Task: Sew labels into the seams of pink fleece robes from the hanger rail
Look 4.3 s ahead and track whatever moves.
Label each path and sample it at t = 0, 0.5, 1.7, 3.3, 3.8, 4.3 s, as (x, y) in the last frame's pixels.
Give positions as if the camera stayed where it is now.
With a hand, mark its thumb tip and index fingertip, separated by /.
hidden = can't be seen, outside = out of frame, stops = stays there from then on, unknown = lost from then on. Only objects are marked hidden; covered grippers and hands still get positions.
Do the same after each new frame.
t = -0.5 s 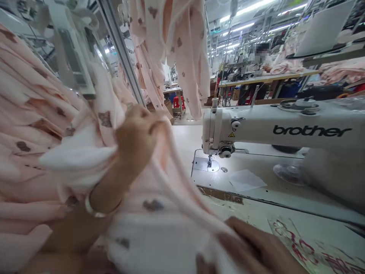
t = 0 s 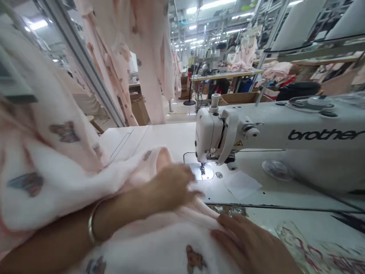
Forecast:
pink fleece robe with bear print: (131, 221) (145, 229) (159, 230) (160, 210) (160, 212) (158, 214)
left hand: (190, 187)/(188, 185) (193, 217)/(189, 214) (226, 228)/(219, 226) (201, 171)/(196, 169) (201, 170)/(195, 170) (201, 169)/(192, 169)
right hand: (220, 228)/(220, 228) (245, 260)/(230, 251) (240, 230)/(242, 228) unknown

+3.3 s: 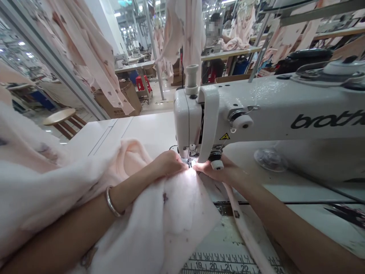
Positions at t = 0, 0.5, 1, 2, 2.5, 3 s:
pink fleece robe with bear print: (137, 217) (137, 218) (134, 222) (139, 211) (138, 206) (128, 202)

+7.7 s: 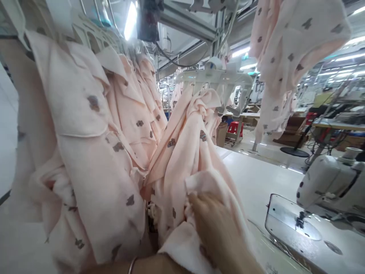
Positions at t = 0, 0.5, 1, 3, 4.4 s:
pink fleece robe with bear print: (191, 186) (165, 187) (208, 200) (245, 204) (251, 215)

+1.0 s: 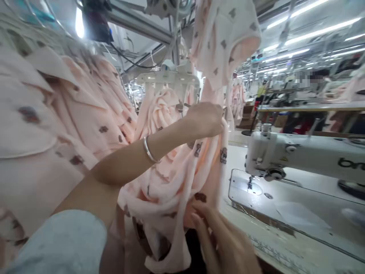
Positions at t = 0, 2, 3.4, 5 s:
pink fleece robe with bear print: (174, 186) (209, 182) (214, 189) (210, 185)
left hand: (211, 124)/(213, 122) (233, 196)/(222, 191) (275, 225)/(272, 221) (248, 183)/(239, 178)

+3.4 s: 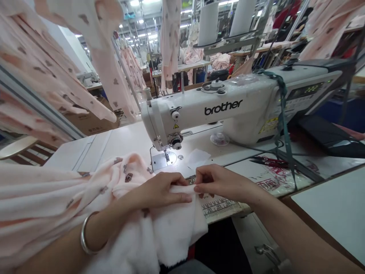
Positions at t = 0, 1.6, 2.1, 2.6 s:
pink fleece robe with bear print: (128, 213) (129, 197) (129, 200) (130, 202)
left hand: (191, 198)/(188, 190) (164, 159)/(155, 160) unknown

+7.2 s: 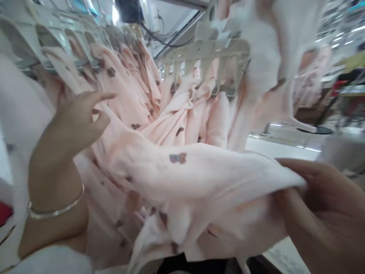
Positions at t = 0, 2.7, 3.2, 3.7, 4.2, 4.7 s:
pink fleece robe with bear print: (188, 183) (241, 188) (234, 193) (246, 192) (260, 192) (270, 188)
left hand: (127, 113)/(135, 98) (299, 209)/(293, 205) (300, 212)/(302, 211) (344, 247)/(350, 245) outside/(351, 249) outside
right hand: (263, 183)/(257, 168) outside/(333, 272) outside outside outside (344, 245)/(324, 233)

